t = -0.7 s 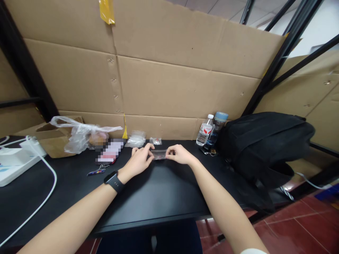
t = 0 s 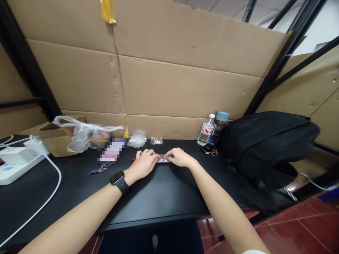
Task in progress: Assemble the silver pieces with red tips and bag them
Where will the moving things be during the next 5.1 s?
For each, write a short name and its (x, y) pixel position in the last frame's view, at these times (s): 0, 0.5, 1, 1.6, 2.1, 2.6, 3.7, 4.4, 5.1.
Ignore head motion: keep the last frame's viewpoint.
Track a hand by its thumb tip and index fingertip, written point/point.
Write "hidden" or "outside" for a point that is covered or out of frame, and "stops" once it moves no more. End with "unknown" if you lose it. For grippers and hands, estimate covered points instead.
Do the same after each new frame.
clear bag with silver discs: (163, 159) (162, 158) (163, 160) (163, 154) (167, 142) stops
silver disc: hidden hidden hidden hidden (180, 152) (180, 151) (157, 149) (155, 150) (156, 152)
red plastic tip: hidden hidden hidden hidden hidden (145, 163) (153, 150) (153, 151) (155, 152)
left hand: (157, 159)/(160, 159) (154, 158)/(157, 158) (154, 160)/(158, 151) (152, 157)/(156, 150) (143, 160)/(144, 159) (145, 164)/(147, 164) (153, 151)/(154, 152) (152, 151)/(153, 153) (155, 153)/(155, 154)
right hand: (168, 158)/(165, 159) (166, 155)/(164, 158) (167, 163)/(162, 153) (168, 154)/(166, 148) (173, 141)/(174, 137) (178, 154)/(175, 145) (157, 157)/(156, 145) (153, 157)/(157, 151) (157, 154)/(157, 156)

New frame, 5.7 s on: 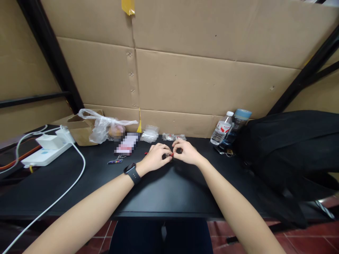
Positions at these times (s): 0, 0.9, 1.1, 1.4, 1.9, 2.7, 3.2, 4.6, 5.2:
silver disc: (171, 155) (174, 162) stops
silver disc: (192, 149) (191, 149) (190, 149) (192, 149) (172, 143) (167, 145) (167, 145) (167, 150) (167, 152)
red plastic tip: hidden (156, 150) (157, 151) (161, 148) (167, 146) (165, 146) (166, 146) (170, 151) (166, 150)
left hand: (172, 158)/(172, 158) (156, 151)/(156, 151) (156, 151)/(157, 152) (160, 148)/(161, 149) (167, 146)/(167, 148) (164, 147)/(166, 148) (166, 146)/(165, 147) (169, 152)/(170, 147) (165, 151)/(164, 151)
right hand: (174, 155)/(174, 156) (192, 153)/(189, 147) (193, 154)/(190, 148) (194, 154)/(190, 147) (173, 150)/(173, 139) (166, 152)/(169, 148) (170, 146)/(167, 147) (172, 150)/(173, 151) (175, 163)/(173, 161)

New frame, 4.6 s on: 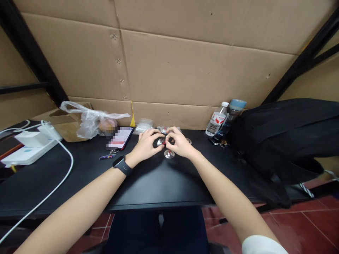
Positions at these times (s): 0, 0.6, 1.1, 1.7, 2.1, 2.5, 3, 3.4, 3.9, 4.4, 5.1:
silver disc: (169, 154) (168, 154) (167, 139) (163, 139) (161, 140) (168, 139) (171, 138) (172, 137) (175, 134) (178, 134) (178, 139)
silver disc: (161, 143) (161, 145) (160, 140) (160, 139) (159, 140) (166, 139) (169, 138) (170, 137) (173, 134) (176, 134) (176, 139)
red plastic tip: (169, 151) (169, 150) (169, 138) hidden hidden hidden hidden hidden hidden hidden hidden
red plastic tip: (164, 143) (160, 143) hidden hidden hidden (162, 142) (165, 140) (166, 139) (169, 136) hidden hidden
small clear plastic bag: hidden hidden hidden hidden hidden hidden hidden hidden (142, 127) (163, 144) (170, 151)
left hand: (163, 145)/(164, 140) (159, 144)/(158, 144) (160, 140)/(157, 141) (161, 140)/(158, 137) (158, 142)/(158, 138) (145, 139)/(146, 139) (139, 136)/(143, 135) (138, 136)/(142, 131) (139, 130)/(141, 130) (159, 140)/(165, 141) (166, 154)/(168, 148)
right hand: (166, 143)/(167, 143) (170, 156)/(168, 153) (169, 139)/(169, 141) (162, 142)/(160, 136) (160, 143)/(159, 135) (164, 146)/(163, 136) (168, 145)/(167, 135) (169, 143)/(168, 133) (171, 141)/(170, 131) (175, 141)/(173, 131) (175, 147)/(171, 137)

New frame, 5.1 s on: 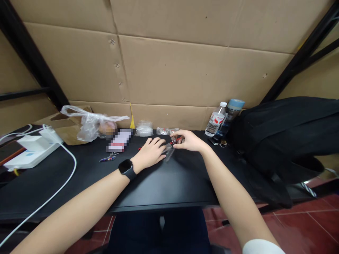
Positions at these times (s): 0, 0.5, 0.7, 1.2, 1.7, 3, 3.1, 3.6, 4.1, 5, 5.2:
silver disc: (177, 140) (179, 143) (178, 146) (176, 152) (180, 154) (181, 155) (181, 155) (177, 148) stops
silver disc: (175, 140) (177, 143) (177, 146) (175, 152) (179, 154) (179, 155) (180, 155) (176, 148) stops
left hand: (165, 155)/(167, 149) (167, 154)/(167, 156) (167, 154)/(165, 156) (171, 158)/(167, 153) (168, 155)/(166, 154) (168, 155)/(166, 153) (169, 157)/(167, 152) (170, 159)/(168, 152) stops
right hand: (174, 147)/(170, 138) (179, 151)/(173, 143) (179, 152)/(173, 145) (179, 158)/(172, 153) (181, 162)/(175, 159) (183, 165)/(175, 159) (183, 164)/(176, 157) (177, 156)/(176, 148) (176, 157)/(177, 151) (174, 158)/(177, 153) (173, 155)/(177, 150)

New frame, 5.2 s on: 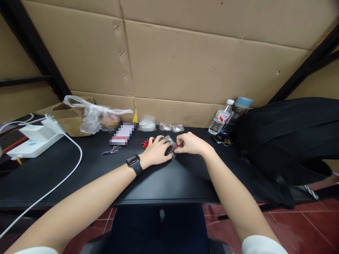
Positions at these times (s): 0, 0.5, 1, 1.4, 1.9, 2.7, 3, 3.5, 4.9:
silver disc: (179, 146) (177, 147) (174, 148) (172, 146) hidden hidden (169, 140) (168, 142) (169, 137)
silver disc: (177, 146) (176, 147) (173, 148) (171, 146) hidden hidden (169, 140) (168, 142) (169, 137)
small clear plastic bag: (171, 144) (170, 144) (170, 143) (171, 144) (169, 147) (170, 143) (170, 137) (168, 141) (169, 137)
left hand: (173, 155)/(173, 147) (172, 155)/(172, 147) (173, 155)/(173, 148) (172, 155)/(173, 146) (170, 156)/(172, 142) (165, 145)/(165, 145) (163, 139)/(163, 138) (161, 142)/(164, 142) (163, 139)/(162, 141)
right hand: (177, 152)/(181, 147) (177, 156)/(179, 150) (179, 153)/(177, 150) (177, 151)/(177, 148) (169, 146)/(170, 140) (174, 146)/(172, 144) (175, 140)/(176, 141) (174, 141)/(169, 139) (171, 140)/(173, 139)

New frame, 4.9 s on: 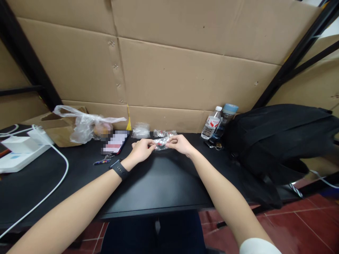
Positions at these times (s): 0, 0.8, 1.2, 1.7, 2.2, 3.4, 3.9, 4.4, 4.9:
silver disc: (162, 143) (169, 131) (168, 132) (171, 132) stops
silver disc: (162, 143) (169, 131) (168, 132) (171, 132) stops
small clear plastic bag: (162, 143) (169, 131) stops
silver disc: (183, 145) (183, 145) (183, 145) (183, 144) (183, 142) (160, 143) (163, 143) (162, 150) (169, 156)
red plastic tip: hidden hidden (147, 138) (147, 147) (151, 142) (157, 142) (161, 145) (165, 149) (170, 154)
left hand: (156, 146)/(156, 148) (147, 140)/(147, 145) (146, 137)/(144, 144) (147, 146)/(147, 148) (150, 141)/(150, 144) (158, 143)/(159, 142) (159, 147)/(162, 144) (163, 155)/(166, 149) (144, 144)/(146, 142)
right hand: (164, 146)/(166, 145) (172, 132)/(173, 131) (173, 131)/(176, 129) (183, 150)/(179, 142) (183, 147)/(181, 140) (162, 147)/(164, 144) (163, 146)/(164, 148) (167, 149)/(168, 151) (174, 147)/(177, 148)

